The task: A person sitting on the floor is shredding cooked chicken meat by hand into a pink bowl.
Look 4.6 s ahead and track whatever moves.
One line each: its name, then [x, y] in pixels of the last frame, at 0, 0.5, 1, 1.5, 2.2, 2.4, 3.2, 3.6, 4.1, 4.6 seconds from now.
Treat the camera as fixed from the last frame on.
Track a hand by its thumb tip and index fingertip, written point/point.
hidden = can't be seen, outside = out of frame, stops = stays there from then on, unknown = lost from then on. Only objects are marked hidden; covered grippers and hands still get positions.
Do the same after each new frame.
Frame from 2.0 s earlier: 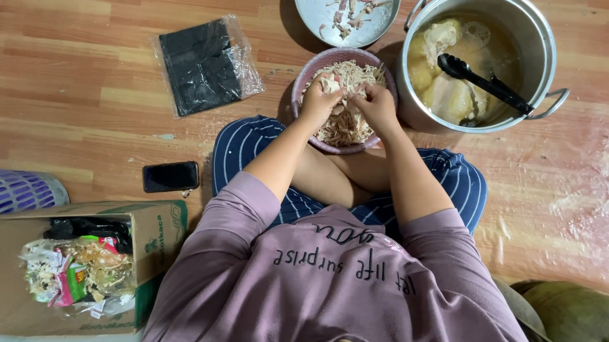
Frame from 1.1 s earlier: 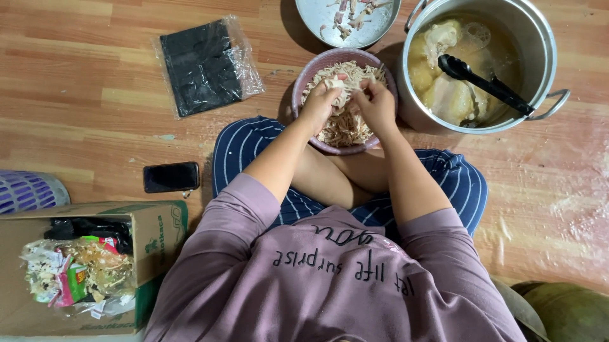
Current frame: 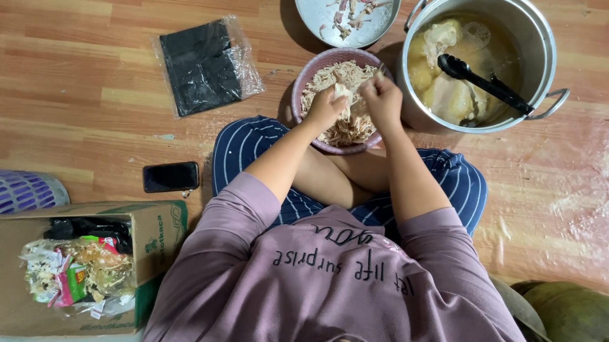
left hand: [343, 101]/[345, 94] [342, 97]/[343, 90] [342, 91]/[338, 85] [338, 95]/[337, 95] [339, 96]/[339, 94] [344, 97]/[341, 90] [347, 91]/[333, 77] [349, 92]/[336, 75] [346, 92]/[337, 80] [340, 90]/[334, 82]
right hand: [363, 87]/[363, 89] [358, 91]/[358, 97] [369, 81]/[368, 85] [372, 87]/[373, 88] [360, 88]/[362, 95] [373, 85]/[369, 86] [358, 94]/[361, 89] [348, 98]/[353, 100] [368, 85]/[369, 87] [363, 90]/[360, 83]

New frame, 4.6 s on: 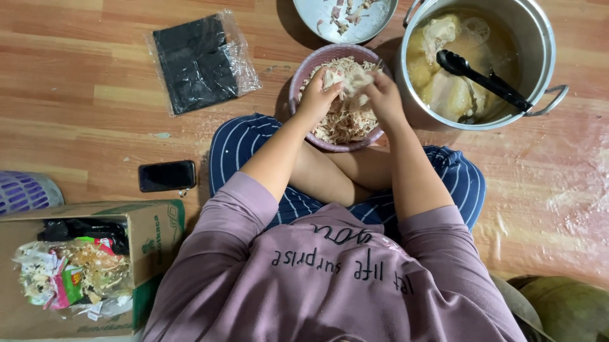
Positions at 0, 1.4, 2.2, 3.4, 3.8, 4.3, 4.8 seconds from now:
left hand: [337, 85]/[331, 77] [344, 85]/[342, 79] [345, 82]/[338, 82] [342, 84]/[342, 89] [342, 87]/[340, 82] stops
right hand: [360, 86]/[357, 78] [342, 94]/[350, 85] [346, 94]/[349, 89] [366, 82]/[365, 81] [367, 78]/[363, 83] [368, 85]/[363, 82] [363, 84]/[364, 82]

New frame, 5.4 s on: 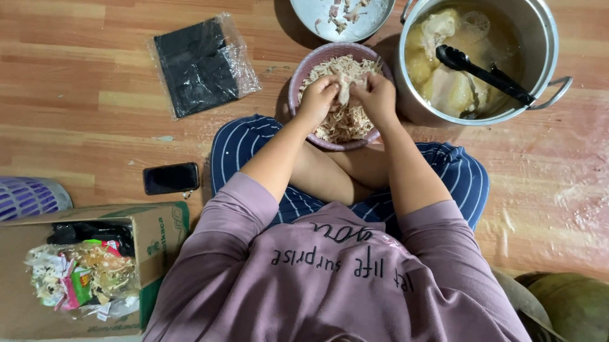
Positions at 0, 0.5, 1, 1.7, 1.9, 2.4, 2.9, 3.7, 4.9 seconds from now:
piece of cooked chicken: [344, 88] [341, 88] [336, 78] [329, 76] [338, 79] [337, 80] [331, 76] [340, 81] [353, 80]
left hand: [335, 84]/[339, 78] [344, 81]/[341, 80] [331, 79]/[339, 68] [326, 74]/[321, 66] [334, 79]/[336, 78] [338, 83]/[336, 78] [327, 74]/[328, 69] [337, 83]/[339, 87] [343, 87]/[336, 75]
right hand: [350, 91]/[355, 85] [358, 79]/[360, 75] [342, 86]/[345, 81] [361, 75]/[361, 72] [344, 82]/[346, 79] [345, 81]/[346, 79] [348, 80]/[351, 78] [346, 87]/[353, 79] [353, 91]/[355, 74]

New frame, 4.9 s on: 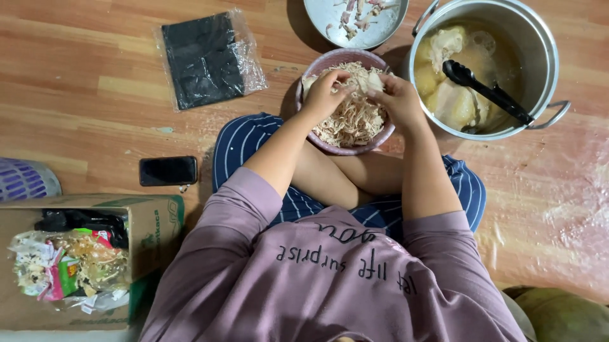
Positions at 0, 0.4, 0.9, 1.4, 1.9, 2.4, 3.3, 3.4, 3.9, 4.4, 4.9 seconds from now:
piece of cooked chicken: [366, 84] [360, 86] [354, 85] [355, 83] [354, 86] [349, 84] [354, 84] stops
left hand: [354, 89]/[348, 77] [356, 95]/[352, 89] [345, 86]/[342, 91] [353, 86]/[359, 84] [356, 89]/[351, 80] [355, 85]/[344, 80] [357, 87]/[352, 79] [358, 87]/[355, 80] [359, 93]/[358, 80] [360, 89]/[355, 80] [355, 83]/[354, 72]
right hand: [366, 94]/[369, 77] [358, 89]/[363, 89] [361, 89]/[360, 92] [360, 97]/[366, 79] [358, 95]/[364, 91] [359, 92]/[362, 89] [368, 88]/[369, 88] [368, 87]/[369, 88] [370, 90]/[369, 85] [383, 82]/[377, 80] [372, 90]/[367, 86]

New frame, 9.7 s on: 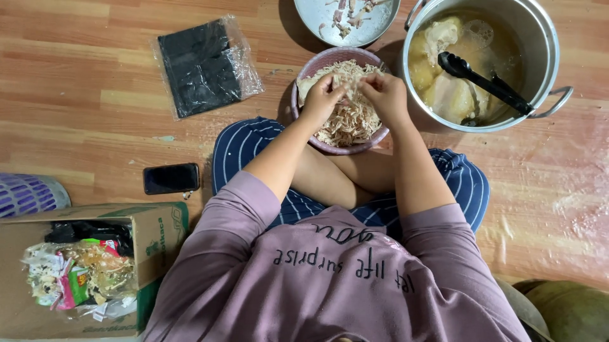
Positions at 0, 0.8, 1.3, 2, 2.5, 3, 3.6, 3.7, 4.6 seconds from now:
left hand: [347, 86]/[344, 77] [348, 86]/[342, 79] [347, 93]/[346, 83] [355, 96]/[349, 83] [350, 91]/[341, 76] [347, 88]/[348, 85] stops
right hand: [358, 89]/[359, 87] [369, 84]/[365, 79] [376, 79]/[373, 83] [356, 93]/[355, 90] [362, 90]/[361, 89] [366, 89]/[359, 83] [353, 94]/[357, 91] [355, 93]/[356, 91] [354, 97]/[352, 93]

